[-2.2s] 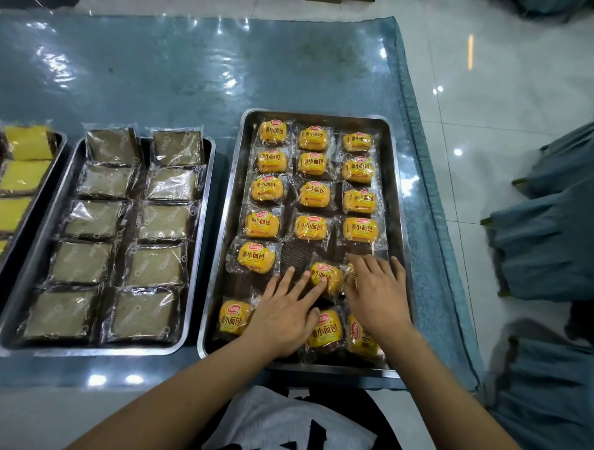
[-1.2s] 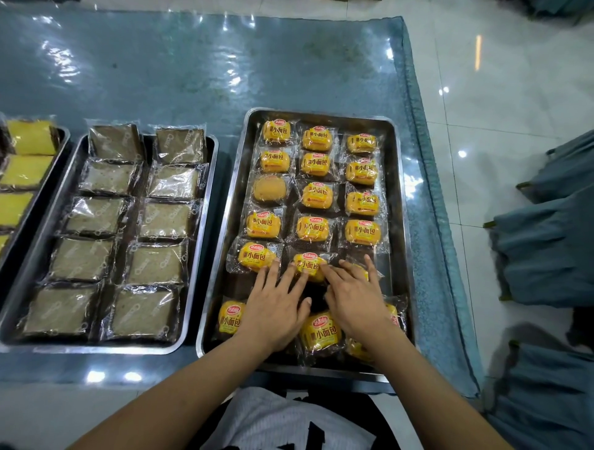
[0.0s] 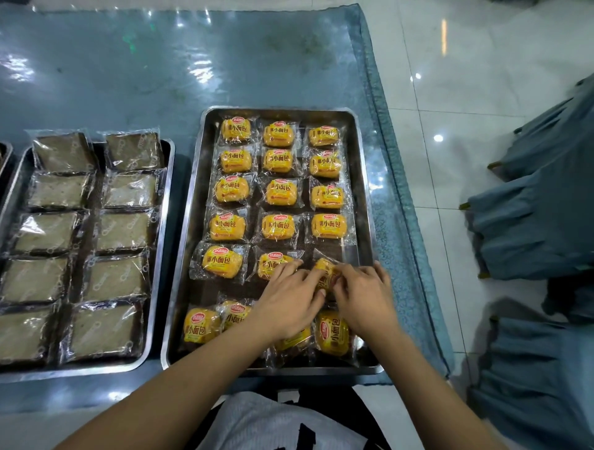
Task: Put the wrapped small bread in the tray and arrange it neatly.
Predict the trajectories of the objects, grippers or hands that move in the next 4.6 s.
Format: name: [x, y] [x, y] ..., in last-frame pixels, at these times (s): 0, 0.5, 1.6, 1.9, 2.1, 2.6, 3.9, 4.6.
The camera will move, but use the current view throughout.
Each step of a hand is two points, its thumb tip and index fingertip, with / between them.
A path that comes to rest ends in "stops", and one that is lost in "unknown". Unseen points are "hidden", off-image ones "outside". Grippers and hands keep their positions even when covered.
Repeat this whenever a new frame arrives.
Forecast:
wrapped small yellow bread: [201, 326] [201, 326] [201, 326] [201, 326] [201, 326] [201, 326] [205, 327] [212, 318]
wrapped small yellow bread: [239, 315] [239, 315] [239, 315] [239, 315] [239, 315] [239, 315] [239, 323] [264, 320]
left hand: [324, 288]/[321, 269] [325, 298]/[323, 297] [316, 292]/[319, 266] [320, 288]/[321, 256] [323, 288]/[322, 254] [314, 289]/[317, 256] [186, 359]/[190, 330] [199, 358]/[199, 317]
right hand: [339, 279]/[337, 268] [330, 267]/[323, 257] [340, 279]/[338, 263] [342, 278]/[340, 261] [343, 277]/[341, 260] [340, 276]/[341, 262] [235, 331]/[229, 305] [268, 332]/[255, 297]

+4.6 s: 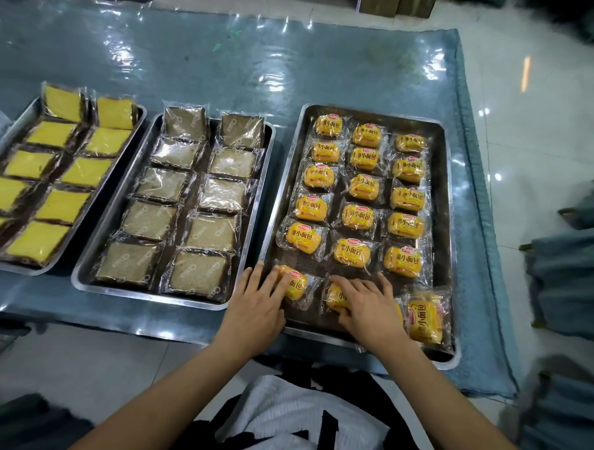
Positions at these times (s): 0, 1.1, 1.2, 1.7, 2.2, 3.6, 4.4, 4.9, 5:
wrapped small yellow bread: [291, 283] [294, 268] stops
wrapped small yellow bread: [338, 296] [343, 295] [342, 294] [345, 287] [344, 286] [340, 279] stops
wrapped small yellow bread: [394, 314] [372, 311] [373, 311] [379, 315] [381, 314] [389, 311] [347, 289] [293, 286] [291, 287]
wrapped small yellow bread: [424, 319] [424, 319] [424, 319] [422, 317] [419, 314] [420, 311] [403, 297] [342, 293] [333, 293]
left hand: [277, 314]/[280, 280] [329, 333]/[340, 304] [331, 331]/[340, 303] [336, 322]/[345, 295] [334, 314]/[345, 287] [382, 336]/[386, 283] [332, 311]/[341, 274] [273, 306]/[290, 270] [272, 309]/[287, 270]
right hand: [341, 307]/[333, 273] [350, 310]/[360, 284] [353, 309]/[364, 286] [371, 300]/[380, 286] [407, 309]/[409, 294] [414, 311]/[422, 284] [393, 301]/[400, 274] [334, 296]/[337, 271] [325, 299]/[330, 274]

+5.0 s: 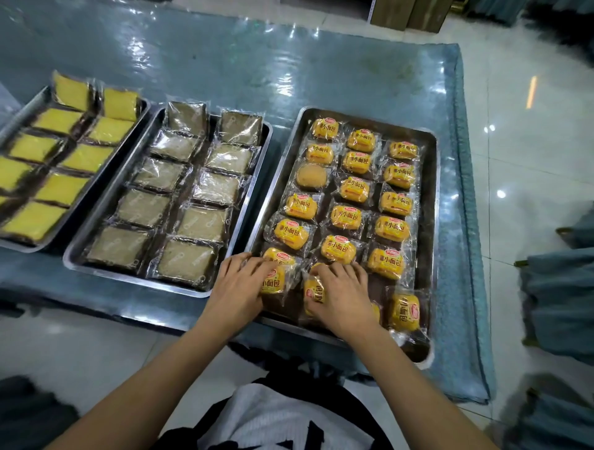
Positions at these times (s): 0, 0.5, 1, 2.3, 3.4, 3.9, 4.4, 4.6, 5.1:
wrapped small yellow bread: [315, 289] [314, 299] [314, 299] [314, 299] hidden [318, 303] [314, 297] [314, 296] [331, 294]
wrapped small yellow bread: [405, 312] [405, 312] [407, 308] [428, 293] [385, 328] [379, 326] hidden hidden hidden
wrapped small yellow bread: [373, 313] [374, 313] [374, 313] [392, 291] [386, 288] stops
left hand: [253, 300]/[271, 264] [298, 301]/[310, 265] [357, 323]/[374, 298] [380, 319]/[398, 288] [335, 314]/[356, 291] [316, 291]/[335, 273] [313, 282]/[314, 277] [310, 278]/[313, 274] [306, 297]/[320, 284]
right hand: [306, 293]/[312, 270] [342, 284]/[348, 268] [394, 320]/[416, 300] [426, 308]/[434, 277] [393, 330]/[379, 311] [385, 318]/[371, 301] [350, 299]/[343, 278] [337, 291]/[339, 258] [347, 296]/[352, 293]

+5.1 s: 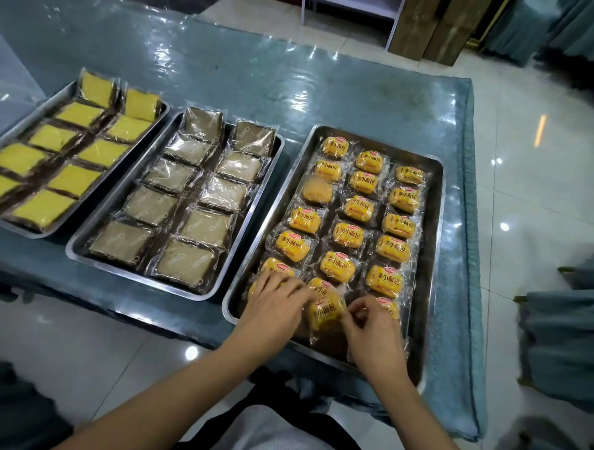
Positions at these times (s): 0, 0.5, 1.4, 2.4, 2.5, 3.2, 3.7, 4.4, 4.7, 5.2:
wrapped small yellow bread: [255, 289] [255, 289] [267, 299] [265, 305] [268, 302] stops
wrapped small yellow bread: [326, 310] [316, 327] hidden hidden hidden [320, 309] stops
left hand: [301, 311]/[316, 299] [294, 355]/[309, 333] [236, 307]/[258, 280] [249, 306]/[254, 291] [247, 313]/[254, 292] [272, 290]/[280, 272] [300, 249]/[309, 234] [312, 237]/[321, 214] [307, 242]/[317, 224] [314, 233]/[323, 208]
right hand: [342, 313]/[348, 311] [325, 337]/[324, 331] [298, 306]/[288, 287] [274, 301]/[278, 290] [272, 305]/[279, 289] [304, 266]/[305, 252] [322, 195]/[324, 180] [321, 178]/[327, 161] [314, 196]/[316, 182] [327, 197]/[334, 179]

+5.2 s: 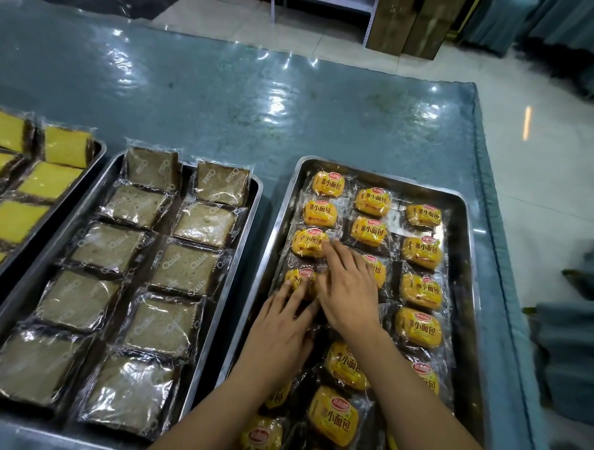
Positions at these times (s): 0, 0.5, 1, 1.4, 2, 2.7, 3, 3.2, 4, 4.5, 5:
wrapped small yellow bread: [353, 332] [353, 332] [353, 332] [353, 332] [353, 332] [345, 352] [349, 349] [351, 341] [355, 347] stops
wrapped small yellow bread: [419, 328] [419, 328] [419, 328] [419, 328] [419, 328] [419, 328] [419, 328] [419, 328] [413, 373] stops
wrapped small yellow bread: [278, 392] [278, 392] hidden hidden hidden [279, 380] [280, 376] [279, 372] [276, 361] stops
wrapped small yellow bread: [348, 365] [348, 365] [348, 365] [348, 365] [348, 365] [348, 365] [348, 365] [348, 365] [348, 365] [333, 408] [343, 400]
wrapped small yellow bread: hidden hidden [294, 334] [291, 328] [297, 316] stops
wrapped small yellow bread: [355, 312] [355, 312] [355, 312] [355, 312] [362, 302] stops
left hand: [314, 328]/[322, 287] [314, 320]/[321, 285] [289, 359]/[296, 329] [289, 376]/[295, 339] [297, 368]/[303, 325] [280, 417]/[288, 377] [283, 411]/[291, 369] [280, 412]/[291, 371] [287, 425]/[289, 378] [292, 436]/[302, 393] outside/[326, 407]
right hand: [326, 268]/[333, 239] [362, 256]/[371, 234] [354, 299]/[361, 275] [355, 316]/[361, 291] [349, 342]/[354, 317] [358, 396]/[356, 370] [343, 405]/[346, 371] [345, 395]/[350, 360] [400, 414]/[411, 379] outside/[333, 428] outside/[344, 413]

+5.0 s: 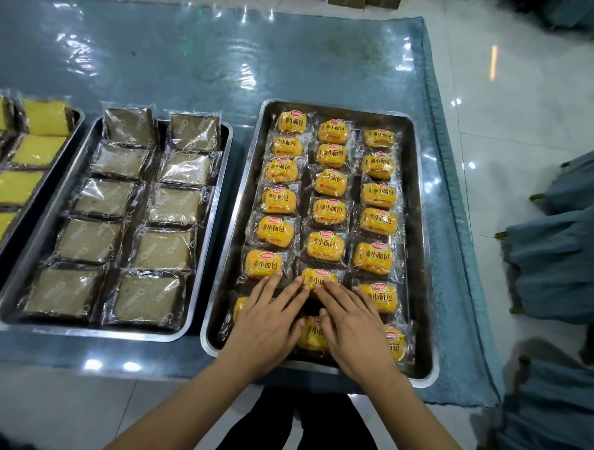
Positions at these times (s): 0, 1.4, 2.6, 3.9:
wrapped small yellow bread: [394, 342] [375, 341] [369, 340] hidden
wrapped small yellow bread: [378, 297] [378, 297] [370, 291] [378, 279]
left hand: [304, 317]/[304, 286] [327, 388]/[326, 352] [326, 307]/[331, 287] [352, 193]/[348, 171]
right hand: [323, 311]/[319, 288] [375, 363]/[372, 336] [372, 305]/[374, 280] [368, 156]/[374, 140]

